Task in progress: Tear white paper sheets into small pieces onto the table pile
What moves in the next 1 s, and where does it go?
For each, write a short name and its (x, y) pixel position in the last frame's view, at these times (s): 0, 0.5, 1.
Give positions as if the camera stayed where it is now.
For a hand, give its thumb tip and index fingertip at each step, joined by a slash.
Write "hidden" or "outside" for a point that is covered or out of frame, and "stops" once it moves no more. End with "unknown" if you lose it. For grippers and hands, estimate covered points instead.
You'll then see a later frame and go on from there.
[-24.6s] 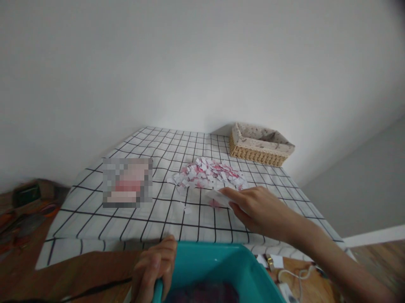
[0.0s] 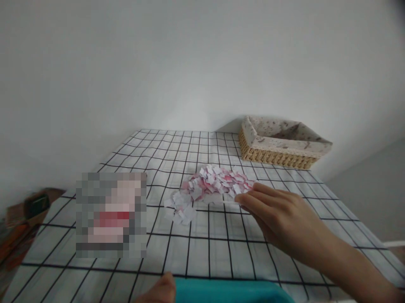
white flat scraper card: (225, 203) (229, 215) (222, 213)
right hand: (256, 206)/(240, 212) (257, 218)/(242, 223) (242, 214)/(238, 222)

